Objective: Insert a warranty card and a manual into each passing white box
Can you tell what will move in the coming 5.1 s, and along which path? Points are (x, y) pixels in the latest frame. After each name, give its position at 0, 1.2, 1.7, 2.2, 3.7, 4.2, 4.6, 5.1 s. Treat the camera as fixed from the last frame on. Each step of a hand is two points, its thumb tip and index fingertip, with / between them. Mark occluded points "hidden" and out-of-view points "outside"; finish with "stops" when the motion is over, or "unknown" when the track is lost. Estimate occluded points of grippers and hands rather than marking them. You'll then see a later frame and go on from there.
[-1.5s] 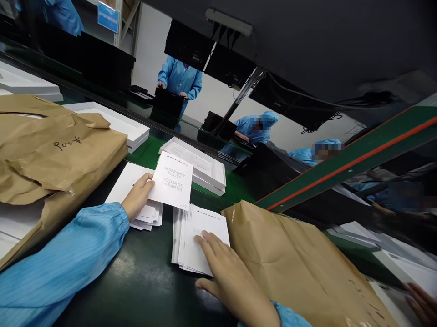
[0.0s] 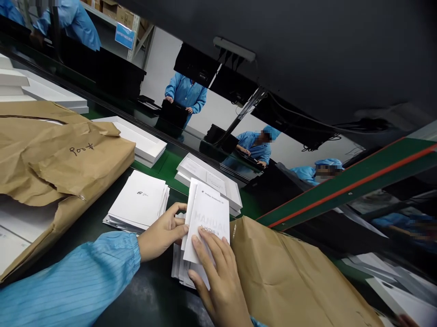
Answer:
white warranty card: (196, 209) (195, 205) (163, 170) (168, 174) (167, 144) (164, 146) (161, 148) (161, 148)
white manual booklet: (208, 225) (214, 227) (213, 223) (210, 222) (205, 225) (206, 216) (207, 209) (191, 159)
left hand: (193, 226)/(195, 212) (188, 220)/(192, 215) (162, 185)/(162, 178) (161, 187)/(162, 180) (164, 144)/(165, 144) unknown
right hand: (194, 267)/(192, 239) (212, 243)/(205, 231) (213, 241)/(208, 235) (211, 241)/(208, 229) (213, 242)/(205, 232) unknown

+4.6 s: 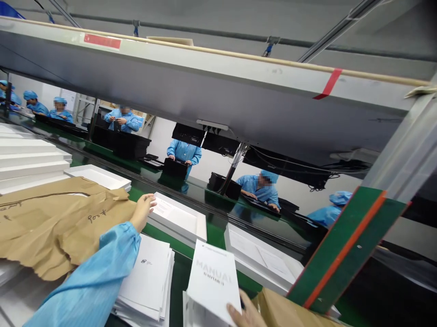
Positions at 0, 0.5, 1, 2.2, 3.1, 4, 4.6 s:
white manual booklet: (214, 280) (187, 214) (184, 219) (232, 257) stops
white warranty card: (145, 272) (145, 272) (145, 272) (145, 272) (142, 270) (153, 227) (200, 284)
left hand: (153, 199)/(154, 196) (166, 259)/(168, 245) (167, 256)/(167, 244) (152, 307)/(153, 284) (150, 312)/(157, 288) (144, 249)/(150, 248) (187, 299)/(183, 257)
right hand: (227, 291)/(225, 275) (196, 215)/(195, 216) (194, 219)/(193, 221) outside/(193, 326) outside outside outside/(218, 316)

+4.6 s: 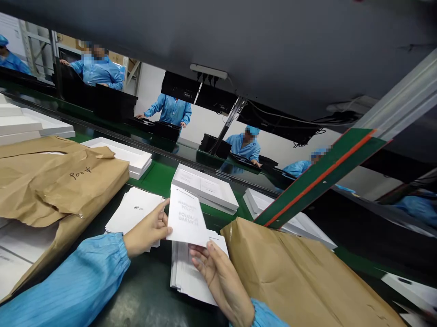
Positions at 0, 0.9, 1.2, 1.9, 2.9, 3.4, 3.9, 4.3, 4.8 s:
white warranty card: (186, 217) (164, 204) (168, 210) (168, 229) (171, 201) stops
white manual booklet: (203, 270) (207, 258) (207, 259) (193, 235) (203, 228) (208, 225) stops
left hand: (173, 227)/(171, 200) (156, 200)/(159, 196) (161, 208)/(159, 197) (176, 231)/(178, 214) (162, 210)/(164, 205) (158, 209)/(163, 206) stops
right hand: (208, 241)/(200, 236) (205, 288)/(203, 275) (211, 275)/(204, 269) (191, 267)/(187, 244) (208, 242)/(203, 254) (210, 244)/(209, 264) (210, 245)/(206, 266) (205, 243)/(204, 256) (213, 241)/(210, 234)

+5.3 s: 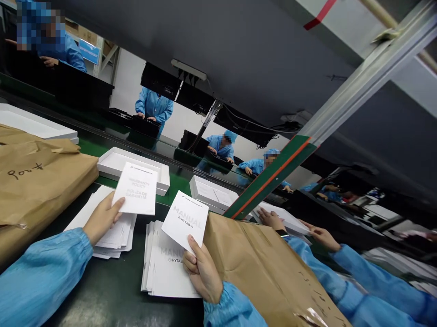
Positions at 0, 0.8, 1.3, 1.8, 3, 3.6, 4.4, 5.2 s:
white warranty card: (137, 189) (138, 161) (128, 157) (135, 171) stops
white manual booklet: (186, 222) hidden hidden (174, 184) hidden (168, 185) stops
white warranty card: (102, 216) (102, 216) (102, 216) (102, 216) (102, 216) (90, 214) (101, 181) (127, 218)
white manual booklet: (174, 265) (174, 265) (174, 265) (174, 265) (174, 265) (174, 265) (175, 256) (157, 225)
left hand: (128, 198)/(129, 196) (128, 156)/(128, 160) (126, 168)/(126, 169) (132, 171)/(127, 173) (135, 187)/(132, 181) (123, 211)/(124, 209) (102, 163)/(103, 168) (148, 208)/(153, 201)

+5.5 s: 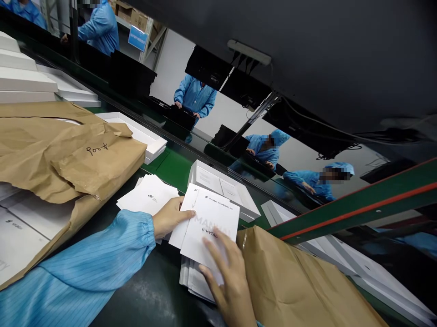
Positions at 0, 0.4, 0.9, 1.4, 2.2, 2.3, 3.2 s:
white warranty card: (187, 216) (198, 212) (205, 200) (196, 190) stops
white manual booklet: (210, 230) (222, 232) (227, 228) (236, 227) stops
left hand: (200, 212)/(201, 204) (205, 218)/(210, 213) (201, 215)/(204, 209) (190, 199)/(192, 193) (190, 201)/(195, 196) stops
right hand: (210, 262)/(211, 239) (230, 245)/(221, 229) (223, 248)/(217, 242) (227, 245)/(221, 246) (229, 244)/(221, 243) stops

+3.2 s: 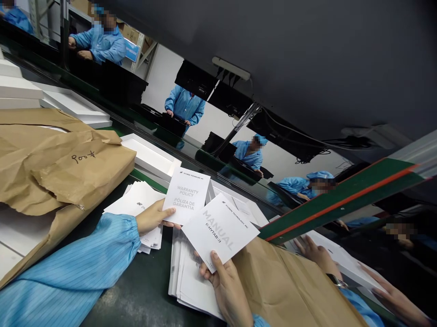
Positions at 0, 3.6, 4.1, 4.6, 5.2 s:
white warranty card: (186, 197) (171, 162) (174, 167) stops
white manual booklet: (220, 233) hidden hidden (219, 186) (205, 183)
left hand: (178, 207)/(183, 203) (162, 162)/(161, 161) (175, 174)/(173, 174) (173, 167)/(172, 162) (163, 174)/(165, 171)

